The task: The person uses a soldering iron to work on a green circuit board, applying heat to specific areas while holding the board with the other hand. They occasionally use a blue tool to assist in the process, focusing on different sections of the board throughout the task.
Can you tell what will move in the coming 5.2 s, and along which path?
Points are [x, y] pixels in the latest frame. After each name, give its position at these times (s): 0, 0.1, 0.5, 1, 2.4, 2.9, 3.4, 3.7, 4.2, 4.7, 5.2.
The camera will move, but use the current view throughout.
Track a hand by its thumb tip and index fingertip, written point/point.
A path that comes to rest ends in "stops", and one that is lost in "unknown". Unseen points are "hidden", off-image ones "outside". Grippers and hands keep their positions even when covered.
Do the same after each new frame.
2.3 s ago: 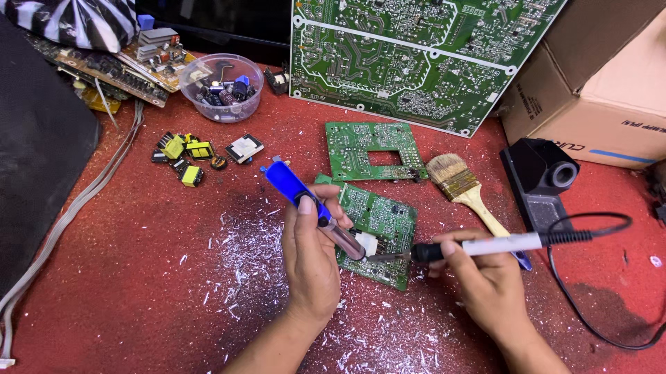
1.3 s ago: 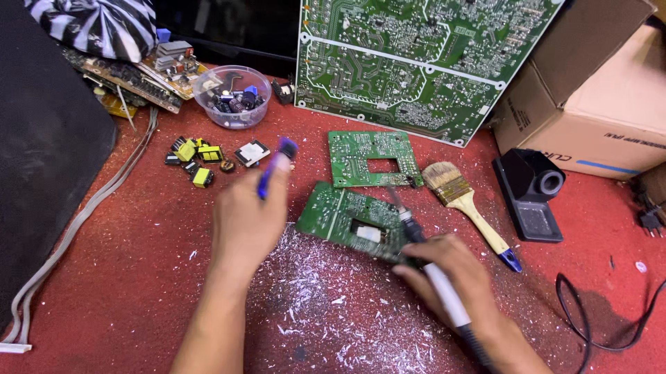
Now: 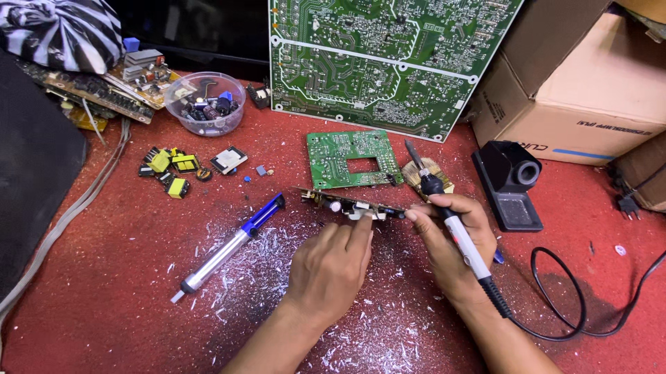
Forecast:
white and black soldering iron: [455, 226] [454, 227] [450, 228] [441, 241] [447, 235] [441, 240] [433, 256] [452, 247] [469, 241] [461, 243] [462, 244]
small green circuit board with cutout and white stripe: [354, 204] [354, 202] [351, 206] [340, 206] [346, 206] [343, 205] [340, 210] [338, 218] [335, 222] stops
small white and black transformer: [364, 212] [361, 212] [360, 214] [353, 216] [355, 215] [353, 215] [349, 218] [348, 225] [346, 231] stops
left hand: [372, 238]/[367, 215] [366, 235]/[380, 211] [376, 231]/[367, 220] [362, 226]/[355, 228] [347, 239]/[350, 236] [357, 234]/[358, 226] [350, 248]/[351, 244] [347, 257]/[347, 255] [342, 267]/[342, 266] stops
right hand: [412, 216]/[436, 200] [410, 219]/[434, 202] [407, 220]/[431, 205] [397, 233]/[421, 217] [404, 221]/[428, 208] [398, 230]/[424, 214] [385, 248]/[407, 230] [422, 238]/[423, 213] [448, 234]/[430, 226] [436, 237]/[421, 233] [437, 237]/[418, 231]

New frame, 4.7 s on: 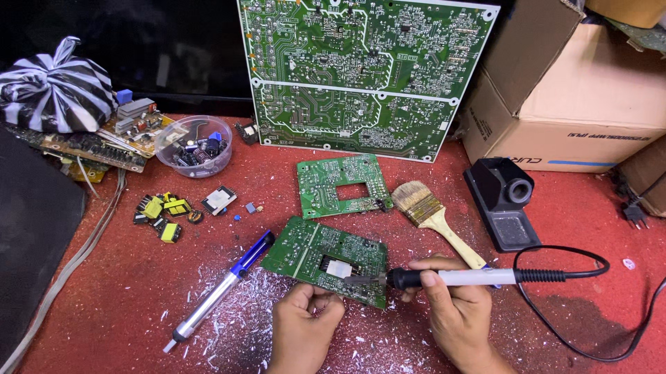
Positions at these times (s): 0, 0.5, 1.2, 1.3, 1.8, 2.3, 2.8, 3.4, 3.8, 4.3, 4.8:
white and black soldering iron: [453, 277] [451, 282] [438, 275] [438, 275] [438, 271] [408, 299] [439, 256] [435, 260] stops
small green circuit board with cutout and white stripe: [327, 261] [327, 261] [327, 259] [327, 259] [329, 258] [323, 252] [341, 236] [335, 236] stops
small white and black transformer: [338, 269] [337, 269] [337, 271] [338, 271] [340, 272] [333, 258] [348, 242] [351, 253] [355, 259] [350, 252] [357, 266]
left hand: [338, 304]/[338, 302] [337, 306]/[336, 306] [333, 309]/[329, 315] [332, 309]/[331, 315] [334, 310]/[326, 320] [337, 291]/[333, 295] [347, 288]/[340, 265] [347, 278]/[339, 254] [351, 277]/[345, 263] [338, 269]/[335, 251] [357, 287]/[351, 274]
right hand: [427, 272]/[412, 268] [425, 275]/[407, 269] [412, 274]/[395, 269] [411, 274]/[395, 269] [410, 272]/[394, 267] [363, 319]/[377, 273] [396, 251]/[418, 228] [393, 253]/[414, 231] stops

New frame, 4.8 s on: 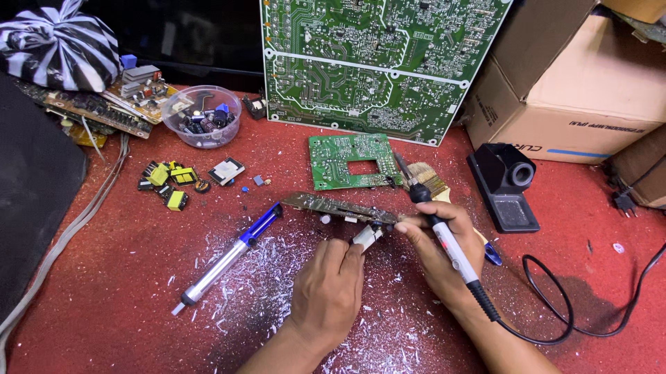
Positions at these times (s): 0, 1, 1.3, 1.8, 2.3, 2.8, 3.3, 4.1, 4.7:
white and black soldering iron: [443, 233] [423, 270] [416, 272] [432, 261] [446, 241] [450, 236] [457, 230] [439, 247] [441, 236]
small green circuit board with cutout and white stripe: [341, 209] [332, 218] [332, 216] [336, 217] [340, 209] [341, 208] [348, 208] [342, 223] [354, 263]
small white and black transformer: [365, 237] [344, 234] [341, 236] [346, 236] [355, 242] [362, 240] [369, 276] [351, 286] [289, 218]
left hand: [364, 257]/[359, 244] [338, 256]/[337, 252] [331, 258]/[323, 253] [347, 259]/[336, 252] [360, 258]/[340, 228] [374, 255]/[342, 219] [363, 275]/[359, 272] [361, 305]/[346, 289] [278, 215]/[291, 236]
right hand: [401, 227]/[422, 208] [378, 274]/[395, 253] [374, 278]/[390, 257] [385, 267]/[408, 243] [402, 242]/[424, 221] [403, 234]/[426, 213] [410, 231]/[433, 207] [395, 257]/[410, 229] [418, 232]/[418, 212]

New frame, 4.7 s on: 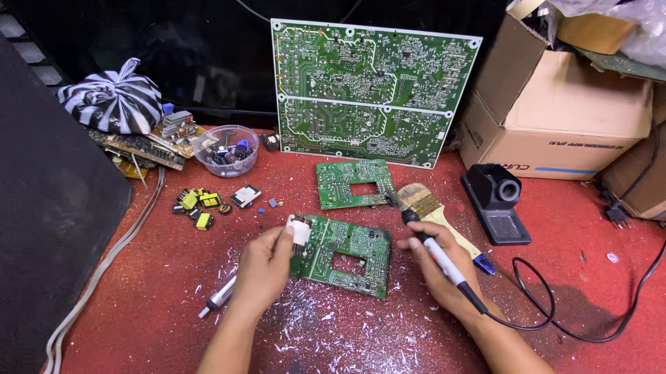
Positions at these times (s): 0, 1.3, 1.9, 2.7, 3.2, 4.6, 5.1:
white and black soldering iron: [432, 246] [466, 231] [412, 264] [394, 273] [398, 278] [391, 288] [389, 285]
small white and black transformer: [299, 233] [337, 261] [335, 256] [329, 246] stops
left hand: [289, 230]/[301, 249] [333, 245]/[325, 248] [353, 279]/[313, 249] [333, 263]/[321, 231] stops
right hand: [411, 243]/[411, 226] [442, 231]/[433, 222] [390, 266]/[390, 246] [377, 280]/[375, 254] [383, 281]/[380, 261] [372, 291]/[374, 269] [373, 288]/[371, 267]

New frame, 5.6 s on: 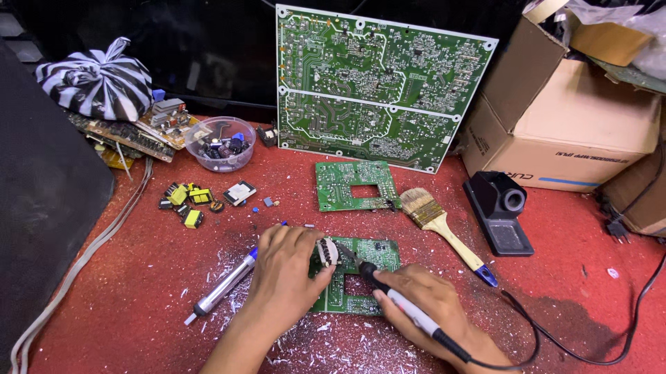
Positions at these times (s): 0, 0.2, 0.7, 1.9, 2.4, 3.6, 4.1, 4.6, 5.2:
white and black soldering iron: [394, 296] [406, 305] [399, 300] [405, 298] [420, 295] [444, 270] [433, 285] [412, 294] [410, 308]
left hand: [335, 269]/[321, 232] [333, 270]/[319, 232] [334, 270]/[321, 232] [336, 270]/[323, 233] [348, 268]/[321, 239] [331, 277]/[322, 238] [331, 280]/[311, 246] stops
right hand: [375, 298]/[376, 276] [385, 305]/[386, 286] [379, 300]/[380, 281] [385, 297]/[387, 281] [399, 291]/[399, 274] [423, 264]/[430, 249] [413, 280]/[417, 271] [390, 292]/[391, 272] [386, 303]/[388, 292]

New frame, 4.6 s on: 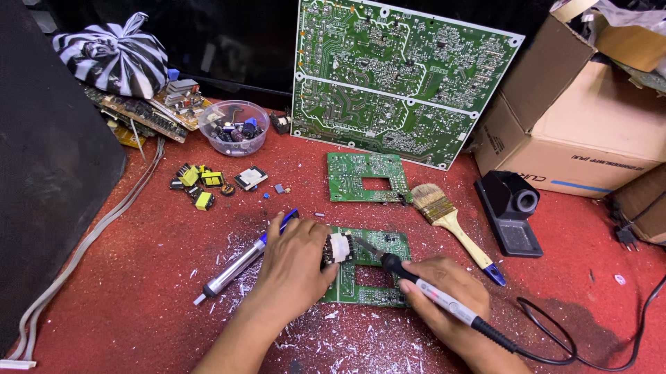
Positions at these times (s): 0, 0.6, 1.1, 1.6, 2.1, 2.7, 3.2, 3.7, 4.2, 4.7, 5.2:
white and black soldering iron: [425, 288] [422, 301] [409, 293] [414, 290] [413, 292] [412, 295] [412, 294] [416, 295] [425, 296] [412, 294] [416, 302]
right hand: [403, 284]/[404, 265] [398, 295]/[400, 284] [388, 292]/[391, 272] [393, 290]/[396, 268] [393, 290]/[395, 272] [392, 293]/[392, 274] [392, 292]/[393, 273] [396, 290]/[397, 273] [403, 292]/[405, 275] [390, 294]/[394, 275] [394, 299]/[397, 282]

